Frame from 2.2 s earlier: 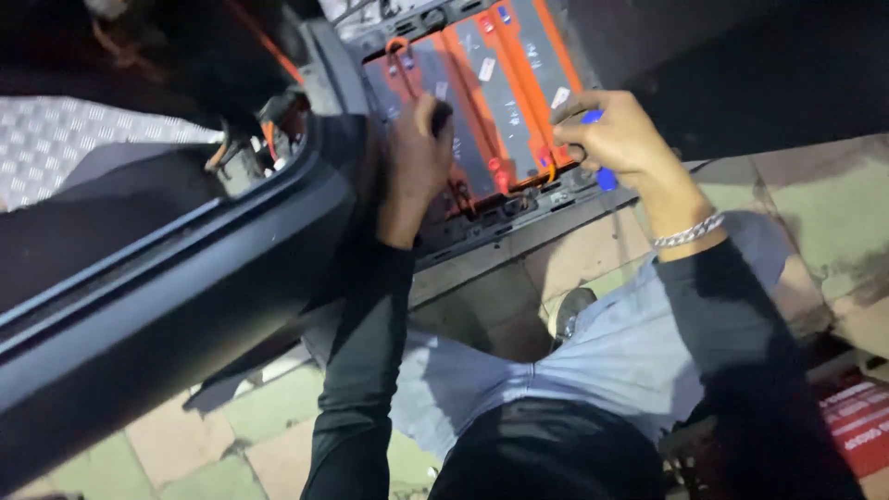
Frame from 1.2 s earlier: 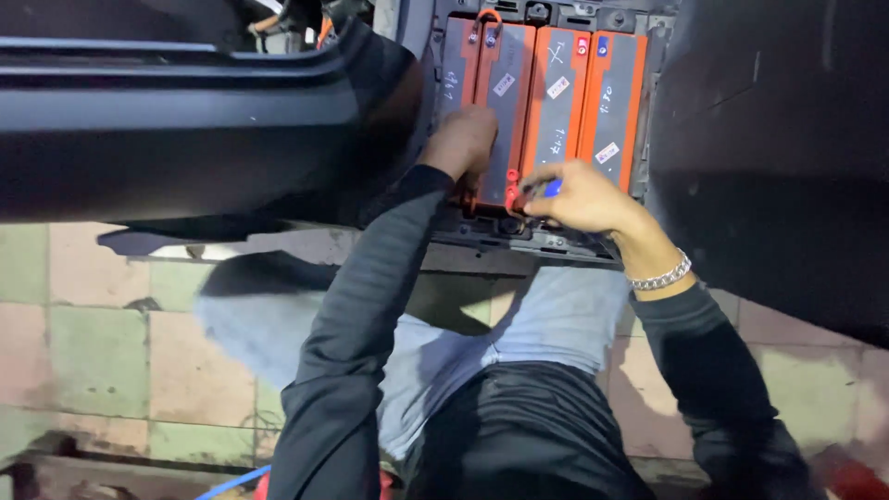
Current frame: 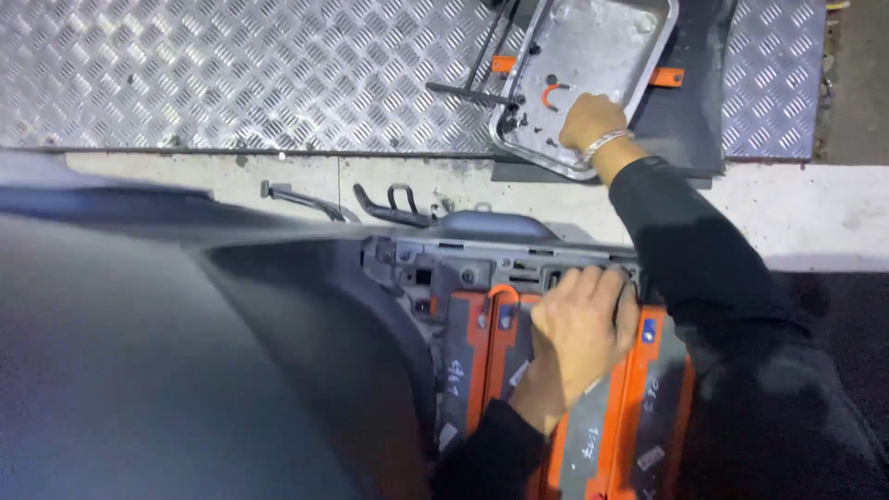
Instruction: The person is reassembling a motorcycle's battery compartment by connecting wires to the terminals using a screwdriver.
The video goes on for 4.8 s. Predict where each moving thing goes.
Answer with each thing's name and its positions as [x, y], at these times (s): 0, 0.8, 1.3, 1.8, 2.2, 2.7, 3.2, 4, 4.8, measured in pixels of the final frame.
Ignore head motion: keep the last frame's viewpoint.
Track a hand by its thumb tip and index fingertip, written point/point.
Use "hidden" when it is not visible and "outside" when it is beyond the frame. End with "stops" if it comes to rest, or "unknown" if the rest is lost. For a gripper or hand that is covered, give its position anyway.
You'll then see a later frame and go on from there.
left hand: [628, 286]/[616, 292] [617, 285]/[613, 290] [628, 290]/[618, 286] [577, 413]/[572, 399] outside outside outside outside outside
right hand: [572, 131]/[580, 125] [519, 128]/[519, 115] [538, 73]/[545, 79] unknown

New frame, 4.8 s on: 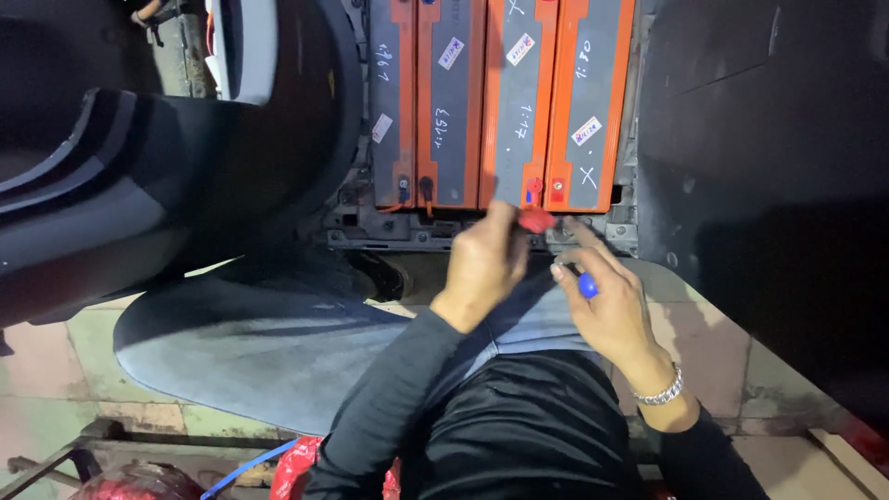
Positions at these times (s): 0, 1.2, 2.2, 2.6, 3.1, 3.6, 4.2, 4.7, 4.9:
blue-handled screwdriver: [586, 285] [606, 256] [568, 278] [597, 269] [599, 271] [597, 267] [589, 254] [594, 249] [625, 232]
orange wire with red terminal cap: [532, 219] [562, 209] [522, 206] [545, 199] [562, 224] [569, 211] [558, 197] stops
left hand: [516, 230]/[514, 222] [535, 225]/[534, 218] [518, 223]/[517, 213] [530, 206]/[532, 197] [537, 215]/[537, 210] [549, 226]/[543, 226] [557, 215]/[548, 198] [556, 222]/[557, 186] [555, 218]/[549, 188]
right hand: [554, 266]/[554, 261] [571, 233]/[568, 229] [548, 265]/[552, 262] [562, 248]/[565, 243] [564, 255]/[566, 252] [571, 242]/[570, 242] [560, 241]/[562, 237] [564, 235]/[562, 228] [583, 211]/[580, 205]

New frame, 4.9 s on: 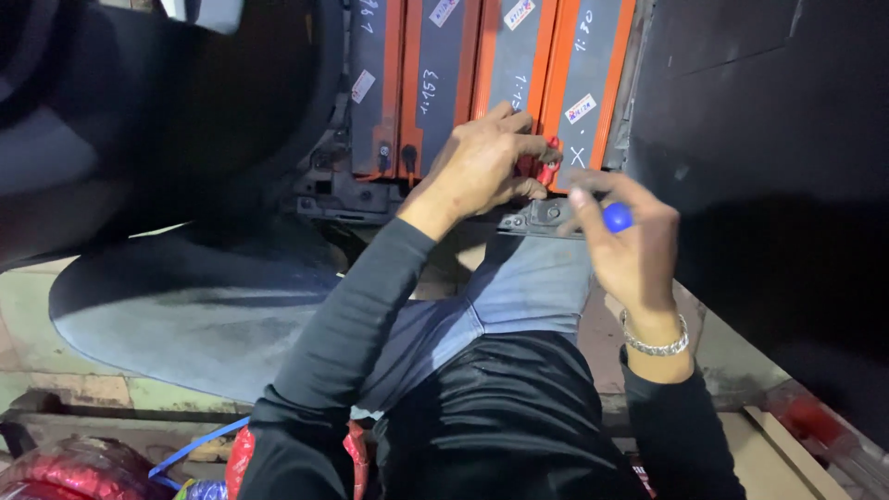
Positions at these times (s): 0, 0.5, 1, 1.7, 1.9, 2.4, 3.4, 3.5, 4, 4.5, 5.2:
blue-handled screwdriver: [615, 217] [611, 185] [600, 198] [585, 185] [598, 194] [567, 264] [654, 385] [661, 394] [619, 256] [611, 253] [605, 282]
left hand: [543, 198]/[539, 166] [545, 202]/[531, 172] [549, 189]/[545, 185] [545, 186]/[538, 189] [540, 190]/[532, 188] [526, 268]/[526, 235] [470, 256]/[481, 260] [475, 255]/[483, 259] [482, 257]/[487, 262] [482, 232]/[489, 219] [496, 212]/[504, 195]
right hand: [575, 192]/[572, 186] [579, 161]/[576, 154] [568, 173]/[559, 162] [554, 164]/[552, 156] [567, 165]/[565, 162] [519, 248]/[531, 252] unknown

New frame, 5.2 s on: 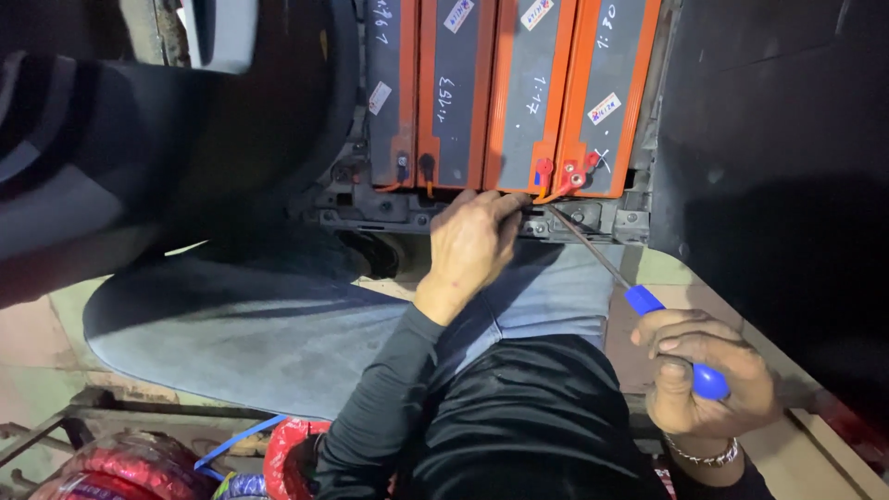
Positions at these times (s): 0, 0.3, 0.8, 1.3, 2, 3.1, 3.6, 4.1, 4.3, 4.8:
blue-handled screwdriver: [633, 293] [634, 289] [726, 378] [700, 286] [662, 241] [607, 306] [712, 284] [713, 327] [624, 261] [610, 214]
orange wire with red terminal cap: [568, 186] [581, 189] [587, 186] [582, 186] [582, 185] [585, 202] [587, 194] [587, 193] [588, 185] [584, 181]
left hand: [518, 216]/[526, 198] [520, 220]/[519, 216] [519, 229]/[527, 214] [510, 216]/[528, 194] [513, 214]/[530, 193] [541, 215]/[532, 209] [539, 200]/[528, 196] [564, 199]/[548, 197] [557, 207]/[546, 196] [562, 209]/[539, 189]
right hand: [666, 351]/[678, 345] [670, 348]/[675, 335] outside/[766, 498] [873, 344]/[834, 311] [771, 194]/[773, 213] [606, 360]/[623, 360] [877, 316]/[854, 299] [669, 306]/[684, 276] [603, 249]/[617, 219] [582, 191]/[587, 189]

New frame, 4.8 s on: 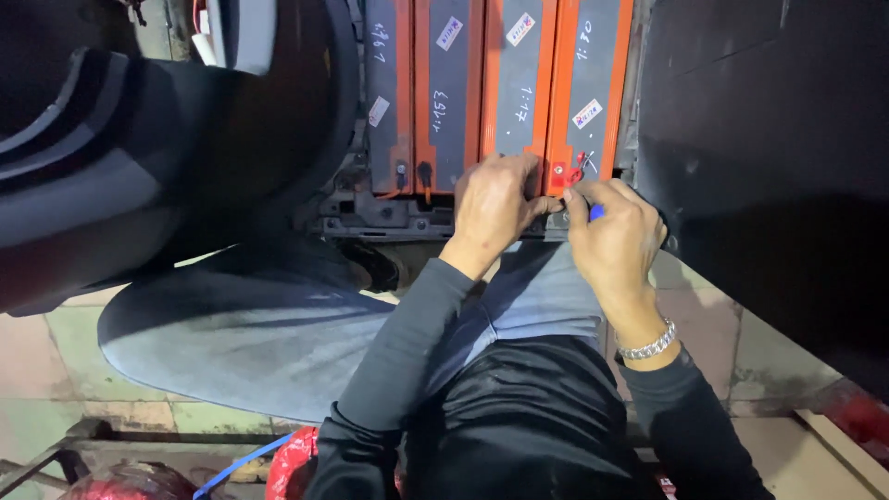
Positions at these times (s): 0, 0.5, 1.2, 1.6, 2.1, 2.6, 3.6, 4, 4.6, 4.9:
blue-handled screwdriver: [596, 211] [580, 210] [576, 214] stops
orange wire with red terminal cap: [569, 181] [559, 175] [559, 180] [563, 182] hidden hidden [555, 171] stops
left hand: [551, 209]/[528, 191] [560, 162]/[546, 151] [525, 158]/[533, 158] [567, 166]/[565, 157] [558, 174]/[560, 165] [566, 152]/[572, 147] [561, 178]/[560, 171] stops
right hand: [569, 190]/[573, 189] [553, 188]/[562, 187] [552, 189]/[560, 191] [557, 191]/[563, 193] [561, 201]/[568, 199] [561, 198]/[572, 213] [553, 194]/[560, 195] [555, 198]/[563, 191] stops

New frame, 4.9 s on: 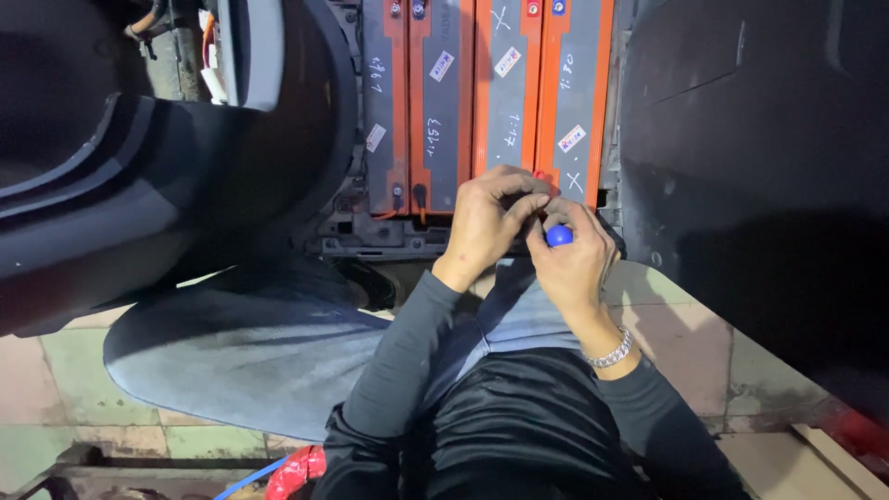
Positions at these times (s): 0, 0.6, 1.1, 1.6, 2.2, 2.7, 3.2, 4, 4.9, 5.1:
blue-handled screwdriver: [558, 235] [586, 260] [766, 310] [713, 278] [716, 263] [683, 246] [649, 261] [623, 134] [639, 147] [635, 153]
orange wire with red terminal cap: [540, 187] [555, 188] [555, 188] [558, 190] [551, 187] [551, 188] [549, 189] [551, 193] [545, 196] [544, 197]
left hand: [548, 196]/[545, 189] [554, 196]/[551, 186] [553, 195]/[547, 191] [550, 198]/[547, 191] [546, 202]/[546, 193] [550, 205]/[544, 196] [550, 203]/[543, 190] [554, 211]/[542, 194] [543, 217]/[539, 191] [543, 217]/[537, 193]
right hand: [540, 213]/[547, 206] [560, 241]/[571, 232] [761, 412]/[813, 412] [878, 298]/[850, 292] [861, 263]/[850, 259] [789, 205]/[780, 234] [590, 289]/[603, 268] [572, 152]/[593, 159] [572, 161]/[592, 163] [562, 163]/[575, 162]

